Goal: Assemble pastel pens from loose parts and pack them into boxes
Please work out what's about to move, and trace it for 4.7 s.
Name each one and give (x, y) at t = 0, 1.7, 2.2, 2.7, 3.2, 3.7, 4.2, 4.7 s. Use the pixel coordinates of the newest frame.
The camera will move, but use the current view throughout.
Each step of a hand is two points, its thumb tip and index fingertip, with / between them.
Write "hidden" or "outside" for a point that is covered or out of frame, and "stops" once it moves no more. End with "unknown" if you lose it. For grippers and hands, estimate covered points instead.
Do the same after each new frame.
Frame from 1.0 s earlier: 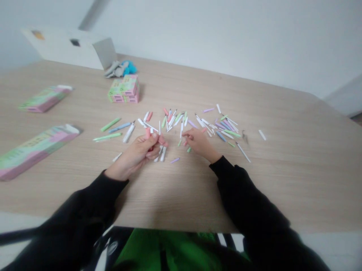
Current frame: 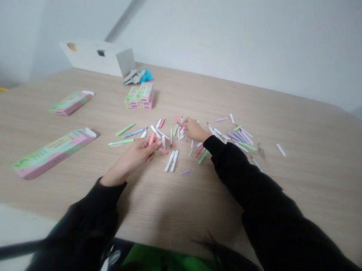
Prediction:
pink pen barrel: (152, 139) hidden (142, 148) (144, 148) (159, 153) (158, 154) (155, 152) (158, 152)
right hand: (186, 128)/(179, 127) (233, 114)/(229, 115) (210, 122)/(208, 123) (204, 120)/(203, 122) (205, 141)/(201, 141) (194, 141)/(191, 141) (191, 142)/(189, 143) (195, 143)/(192, 135)

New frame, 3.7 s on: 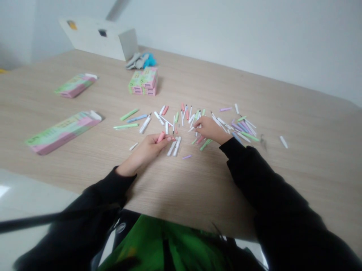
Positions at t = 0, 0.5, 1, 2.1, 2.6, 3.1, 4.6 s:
pink pen barrel: (161, 138) (158, 136) (162, 135) (179, 143) (180, 144) stops
thin pink plunger rod: (174, 139) (172, 141) hidden (197, 147) (196, 148) stops
left hand: (174, 138)/(173, 145) (174, 137)/(172, 145) (180, 135)/(172, 146) (195, 142)/(186, 154) (198, 144)/(188, 156) (196, 144)/(186, 155) (198, 145)/(182, 156)
right hand: (197, 129)/(194, 129) (194, 130)/(191, 131) (199, 128)/(195, 120) (205, 147)/(204, 147) (204, 149)/(204, 147) (204, 150)/(203, 148) (206, 152)/(204, 152)

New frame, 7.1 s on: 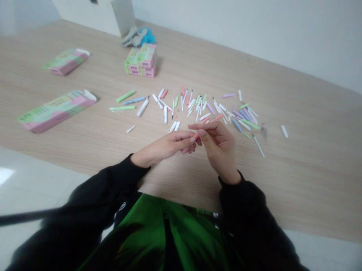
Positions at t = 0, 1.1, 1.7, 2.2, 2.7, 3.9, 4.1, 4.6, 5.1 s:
pink pen barrel: (192, 138) (194, 137) (190, 129) (186, 124) (172, 113) (156, 116) stops
thin pink plunger rod: hidden hidden hidden hidden (202, 130) (219, 137) (218, 137) (223, 137) (229, 130)
left hand: (200, 139)/(194, 151) (200, 141)/(200, 144) (195, 134)/(195, 130) (186, 123)/(188, 123) (166, 109)/(168, 110) (153, 114)/(155, 113) (191, 121)/(192, 120) (203, 122)/(197, 121) (199, 128)/(198, 132)
right hand: (199, 130)/(198, 129) (200, 133)/(200, 132) (200, 132)/(198, 129) (202, 132)/(202, 129) (209, 129)/(207, 127) (227, 138)/(221, 137) (225, 139)/(220, 137) (230, 138)/(223, 136) (238, 131)/(232, 127)

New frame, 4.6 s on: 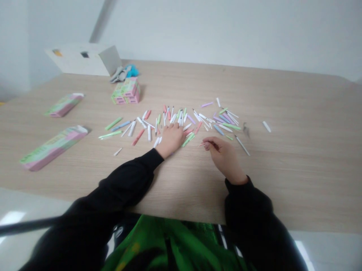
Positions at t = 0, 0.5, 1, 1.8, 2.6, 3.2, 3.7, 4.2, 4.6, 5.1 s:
pink pen barrel: (183, 136) (183, 138) (189, 140) (180, 131) (159, 122) (139, 123) (143, 123) (145, 125) (155, 131) (155, 133)
thin pink plunger rod: (201, 144) (200, 137) (199, 135) hidden hidden hidden hidden hidden hidden hidden
white pen refill: (179, 125) (179, 125) (179, 125) (179, 125) (179, 125) (179, 125) (182, 126) (178, 120) (154, 99) (142, 118)
left hand: (185, 133)/(181, 133) (176, 140)/(178, 143) (182, 142)/(181, 151) (175, 135)/(180, 142) (158, 128)/(165, 136) (138, 129)/(144, 135) (144, 129)/(147, 136) (146, 131)/(153, 133) (155, 138)/(160, 140) (155, 139)/(163, 137)
right hand: (207, 143)/(201, 143) (208, 136)/(202, 134) (207, 134)/(201, 132) (186, 129)/(179, 122) (208, 133)/(203, 131) (193, 119)/(192, 122) (184, 121)/(184, 118) (183, 114)/(182, 119) (155, 108)/(160, 113) (150, 122)/(155, 122)

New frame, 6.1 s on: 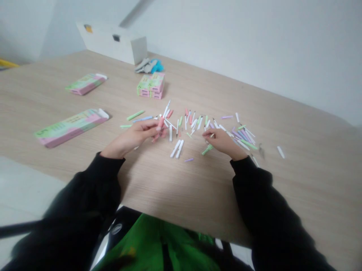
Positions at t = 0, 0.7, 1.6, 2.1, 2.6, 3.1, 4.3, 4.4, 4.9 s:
pink pen barrel: (161, 124) (160, 124) (169, 134) (169, 134) (176, 135) (196, 152) (202, 156) (195, 160) (198, 160)
white pen refill: (166, 109) (165, 109) (175, 120) (173, 121) hidden hidden hidden hidden hidden
pink tapered pen front section: (191, 119) hidden (194, 103) (191, 104) (189, 120) (215, 144) (217, 153) (214, 154) (212, 154)
left hand: (163, 129)/(165, 134) (164, 129)/(164, 134) (171, 139)/(172, 146) (171, 138)/(171, 147) (175, 140)/(176, 149) (194, 157)/(193, 167) (203, 158)/(199, 162) (201, 153)/(198, 166) (203, 165)/(197, 167)
right hand: (208, 136)/(203, 136) (189, 117)/(192, 117) (190, 101)/(194, 109) (189, 102)/(192, 111) (186, 123)/(186, 127) (210, 146)/(208, 148) (210, 155)/(209, 156) (209, 156)/(208, 158) (208, 157)/(207, 158)

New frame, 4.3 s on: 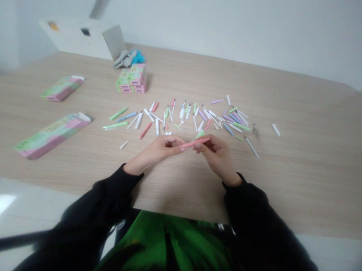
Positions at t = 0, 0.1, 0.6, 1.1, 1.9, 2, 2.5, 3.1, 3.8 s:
pink pen barrel: (187, 145) (180, 150) (184, 150) (185, 149) (177, 151) (177, 152) (183, 151) (188, 146) (180, 145)
left hand: (188, 147)/(186, 152) (185, 143)/(185, 156) (189, 154)/(185, 157) (186, 149)/(181, 161) (185, 145)/(182, 154) (184, 143)/(179, 158) (186, 152)/(188, 160) (188, 146)/(187, 154) unknown

